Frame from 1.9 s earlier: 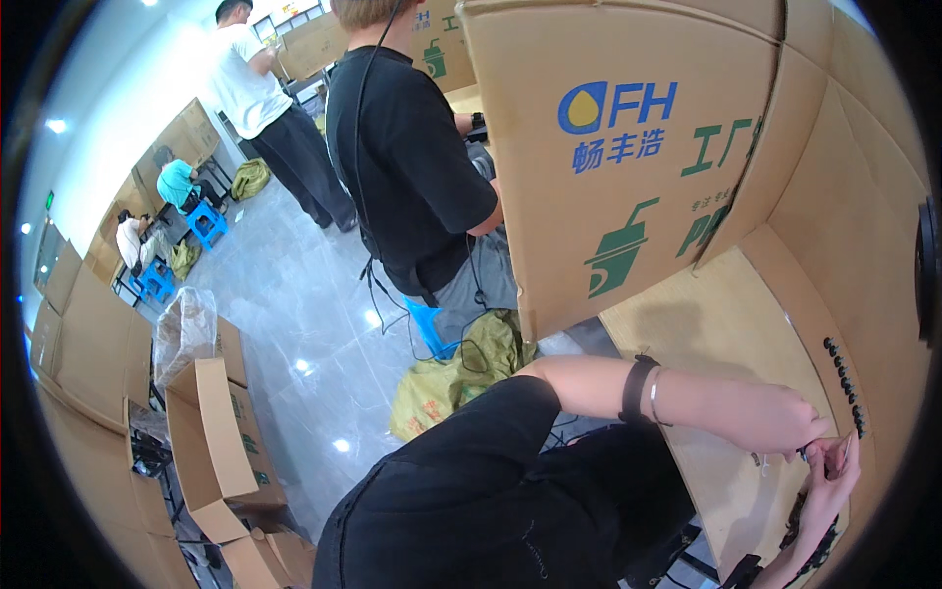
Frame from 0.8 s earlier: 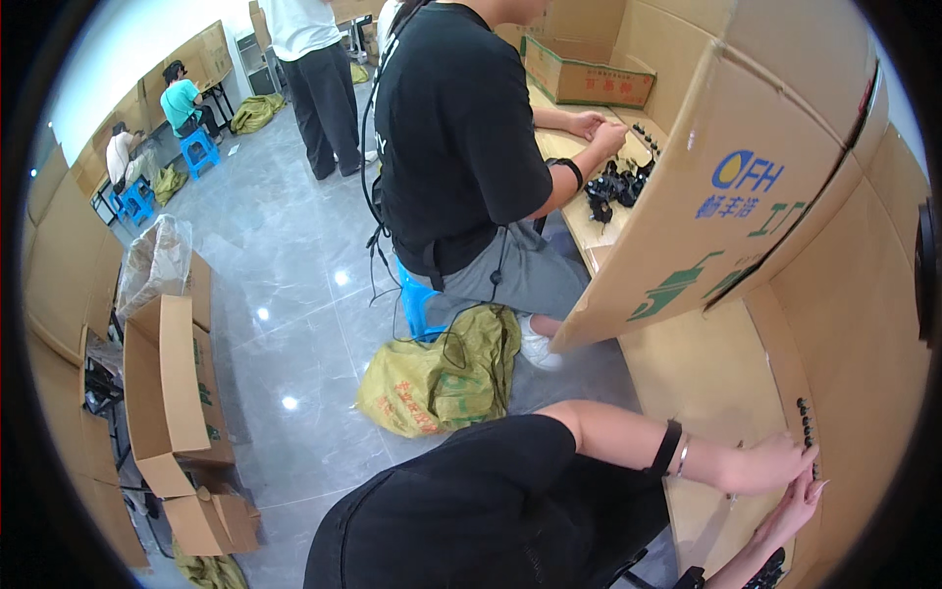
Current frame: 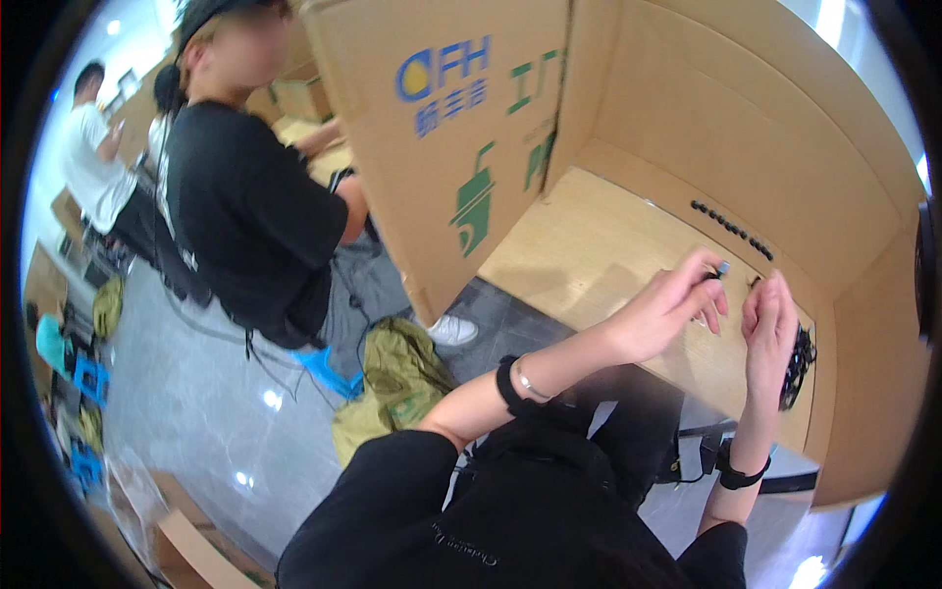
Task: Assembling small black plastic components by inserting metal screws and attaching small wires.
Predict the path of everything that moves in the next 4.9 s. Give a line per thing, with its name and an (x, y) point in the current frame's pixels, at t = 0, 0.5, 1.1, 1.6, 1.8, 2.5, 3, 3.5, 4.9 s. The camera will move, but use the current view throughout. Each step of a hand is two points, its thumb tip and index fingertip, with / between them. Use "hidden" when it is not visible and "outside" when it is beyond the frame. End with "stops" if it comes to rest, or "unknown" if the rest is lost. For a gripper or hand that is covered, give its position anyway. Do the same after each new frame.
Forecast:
black knob with threaded metal stud: (717, 272) (737, 328) (741, 345) (713, 342) (682, 312) (666, 266) (678, 262) (678, 260) hidden
white plastic floss pick: hidden hidden hidden hidden (710, 317) (688, 289) (694, 260) (697, 277) hidden
left hand: (724, 292)/(729, 283) (737, 323)/(733, 327) (737, 347)/(734, 343) (708, 344)/(710, 336) (679, 302)/(692, 302) (663, 291)/(672, 244) (671, 287)/(687, 239) (670, 284)/(687, 246) (697, 333)/(682, 316)
right hand: (763, 290)/(758, 306) (751, 333)/(739, 357) (757, 349)/(747, 363) (723, 347)/(713, 356) (723, 323)/(717, 325) (686, 270)/(688, 282) (694, 264)/(700, 271) (693, 263)/(697, 268) (712, 332)/(707, 324)

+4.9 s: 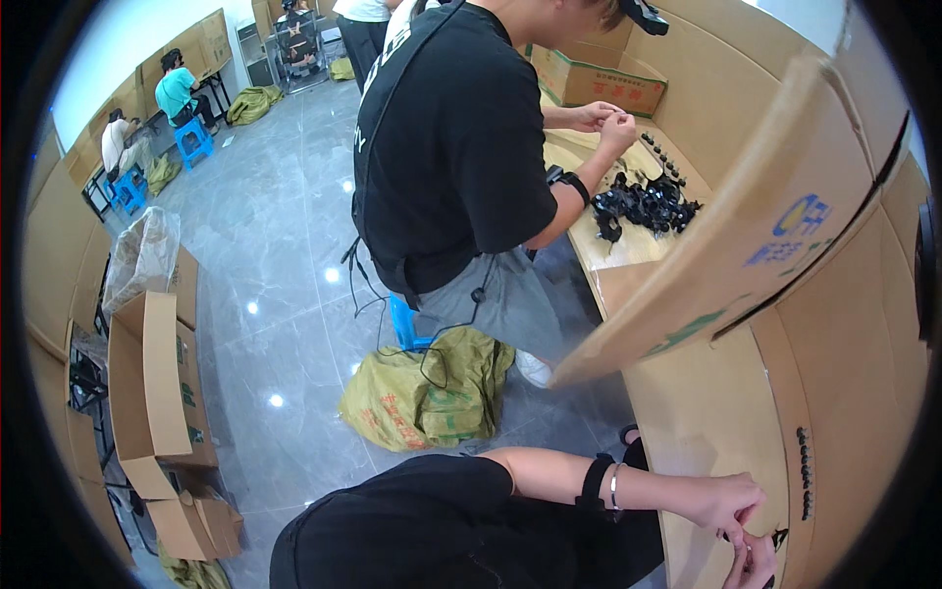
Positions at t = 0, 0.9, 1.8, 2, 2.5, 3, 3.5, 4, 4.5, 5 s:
black knob with threaded metal stud: hidden (739, 554) (764, 522) (778, 506) (774, 554) (769, 565) (760, 566) (760, 549) (755, 545) (766, 545)
white plastic floss pick: hidden hidden hidden hidden outside outside (755, 585) (758, 574) (749, 568) (769, 563)
left hand: (733, 538)/(735, 517) (725, 565)/(737, 552) (754, 529)/(768, 519) (769, 515)/(785, 499) (762, 558)/(797, 535) (751, 571)/(792, 550) (739, 575)/(783, 552) (745, 555)/(785, 532) (750, 546)/(776, 522) (754, 551)/(785, 533)
right hand: (743, 547)/(745, 537) (748, 551)/(743, 548) (757, 515)/(760, 513) (776, 526)/(769, 526) (783, 563)/(778, 564) (769, 575)/(768, 578) (764, 573)/(765, 577) (754, 569)/(770, 562) (748, 563)/(756, 561) (760, 556)/(751, 554)

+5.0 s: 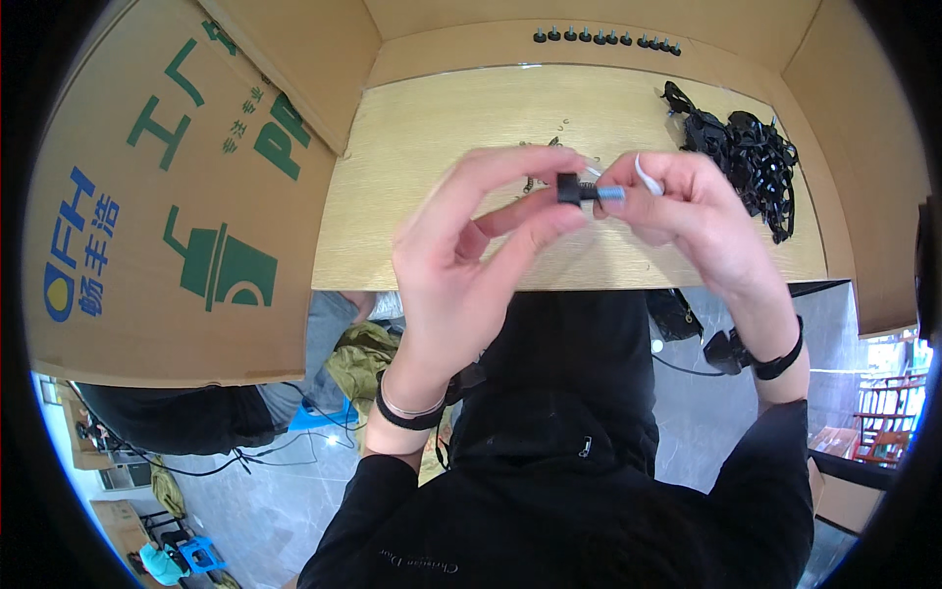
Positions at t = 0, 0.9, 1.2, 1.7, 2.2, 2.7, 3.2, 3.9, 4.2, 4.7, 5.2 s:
black knob with threaded metal stud: (580, 190) (577, 203) (569, 211) (559, 129) (604, 86) (602, 94) (618, 152) (507, 71) (593, 163) (596, 150) (598, 139)
white plastic floss pick: (648, 178) (644, 145) (705, 132) (662, 159) (691, 109) (696, 134) (678, 135) (659, 136) hidden hidden hidden
left hand: (573, 222)/(559, 153) (559, 226)/(553, 134) (556, 227)/(567, 150) (553, 154)/(561, 111) (605, 111)/(592, 68) (608, 128)/(606, 104) (604, 157)/(603, 141) (524, 107)/(517, 87) (579, 175)/(589, 140) (534, 132)/(526, 105) (527, 131)/(520, 116)
right hand: (606, 203)/(599, 211) (615, 161)/(614, 163) (646, 156)/(642, 163) (624, 184)/(615, 153) (630, 104)/(624, 101) (660, 131)/(666, 135) (677, 91)/(675, 91) (637, 138)/(650, 144) (660, 71)/(661, 79) (658, 161)/(655, 158) (675, 111)/(666, 115)

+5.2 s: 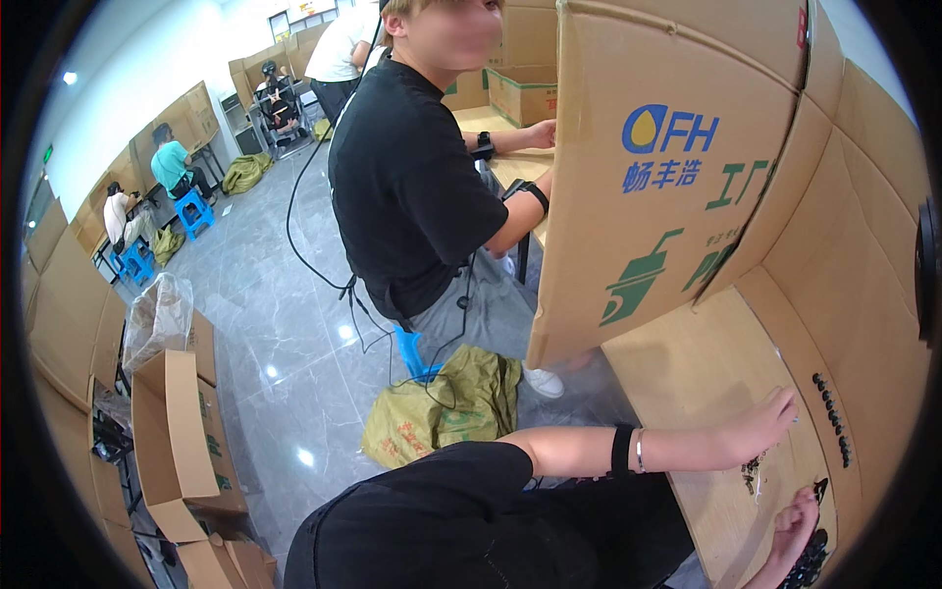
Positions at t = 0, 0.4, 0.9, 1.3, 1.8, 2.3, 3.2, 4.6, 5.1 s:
black knob with threaded metal stud: (788, 473) (791, 469) (797, 469) (791, 475) (786, 411) (785, 436) (779, 500) (769, 524) (763, 534)
white plastic floss pick: hidden (799, 494) (809, 499) (802, 504) (814, 506) (788, 477) (788, 545) (786, 559) (788, 554)
left hand: (780, 436)/(787, 426) (783, 474)/(787, 463) (789, 471)/(796, 459) (781, 488)/(792, 475) (777, 418)/(792, 398) (780, 442)/(794, 422) (758, 518)/(802, 475) (743, 547)/(794, 500) (735, 562)/(787, 511)
right hand: (814, 496)/(808, 493) (793, 477)/(795, 463) (802, 478)/(795, 483) (800, 484)/(794, 485) (812, 473)/(806, 477) (789, 456)/(784, 458) (796, 508)/(792, 515) (786, 528)/(789, 532) (771, 541)/(775, 547)

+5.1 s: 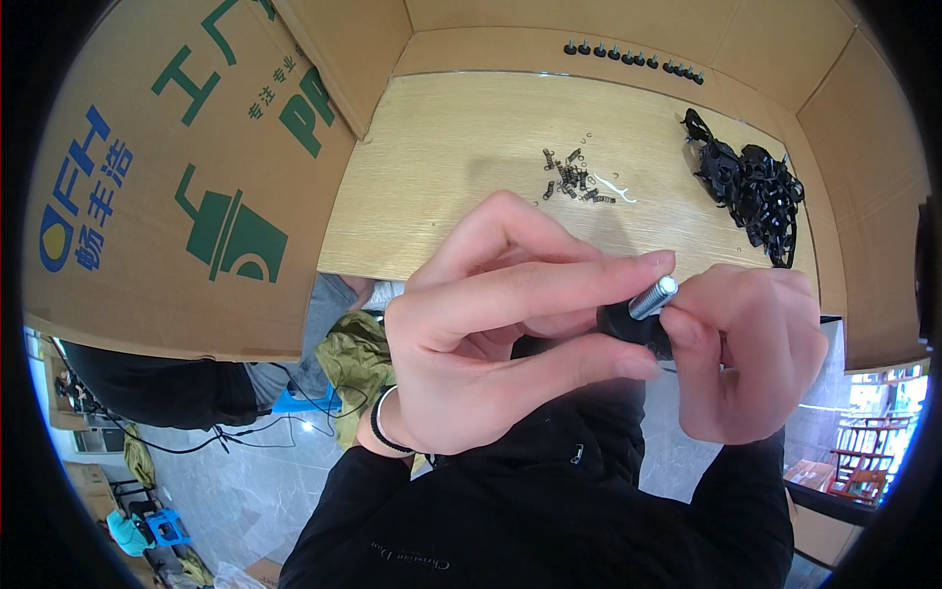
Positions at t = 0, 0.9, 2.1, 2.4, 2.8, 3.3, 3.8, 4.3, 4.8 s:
black knob with threaded metal stud: (637, 318) (635, 285) (723, 89) (733, 93) (722, 84) (712, 91) (715, 83) stops
white plastic floss pick: (728, 311) (722, 283) (736, 84) (752, 80) (733, 72) (725, 80) (745, 114) (769, 166) (779, 167)
left hand: (632, 393)/(635, 271) (636, 337)/(634, 222) (593, 97)/(605, 100) (589, 102)/(598, 105) (589, 102)/(601, 104) (590, 107)/(603, 113) (574, 85)/(587, 90) (568, 82)/(582, 89) (569, 71)/(542, 107)
right hand: (668, 315)/(684, 325) (679, 275)/(692, 275) (727, 86)/(733, 91) (737, 80)/(744, 82) (722, 78)/(728, 80) (715, 85)/(721, 86) (742, 64)/(754, 85) (769, 196)/(774, 179) (771, 186)/(780, 184)

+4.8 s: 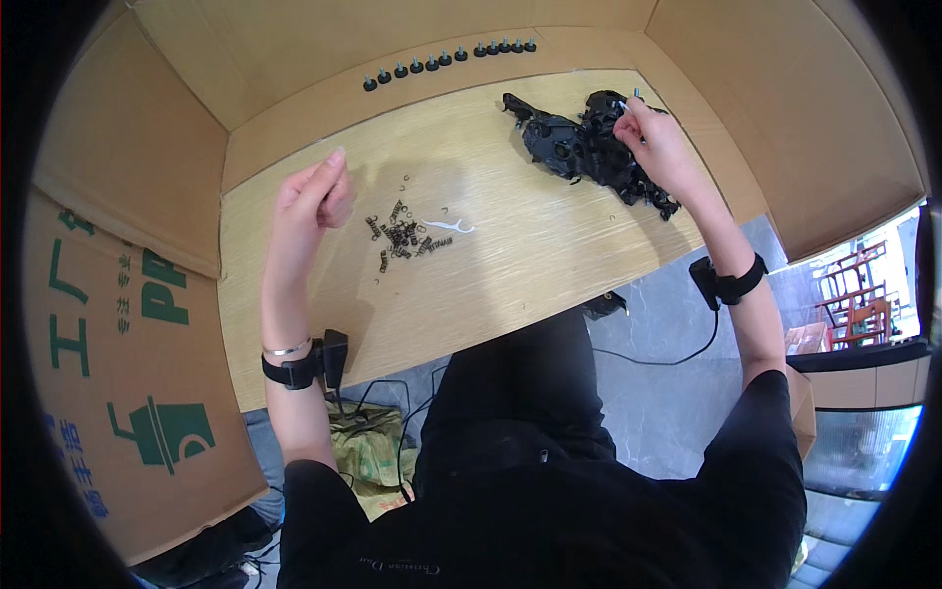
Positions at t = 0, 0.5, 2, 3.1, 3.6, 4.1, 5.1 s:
black knob with threaded metal stud: (639, 97) hidden (399, 152) (409, 156) (368, 179) stops
white plastic floss pick: (624, 106) (636, 59) hidden (436, 156) (412, 172) (430, 216) hidden
left hand: (331, 152)/(322, 204) (485, 193)/(485, 183) (381, 166)/(409, 143) (382, 194)/(385, 143) (357, 254)/(338, 217) (360, 304)/(324, 254) (361, 222)/(352, 208)
right hand: (622, 130)/(632, 124) (619, 83)/(639, 79) (461, 109)/(490, 130) (404, 148)/(422, 156) (396, 163)/(396, 154) (414, 217)/(394, 202) (432, 146)/(442, 150)

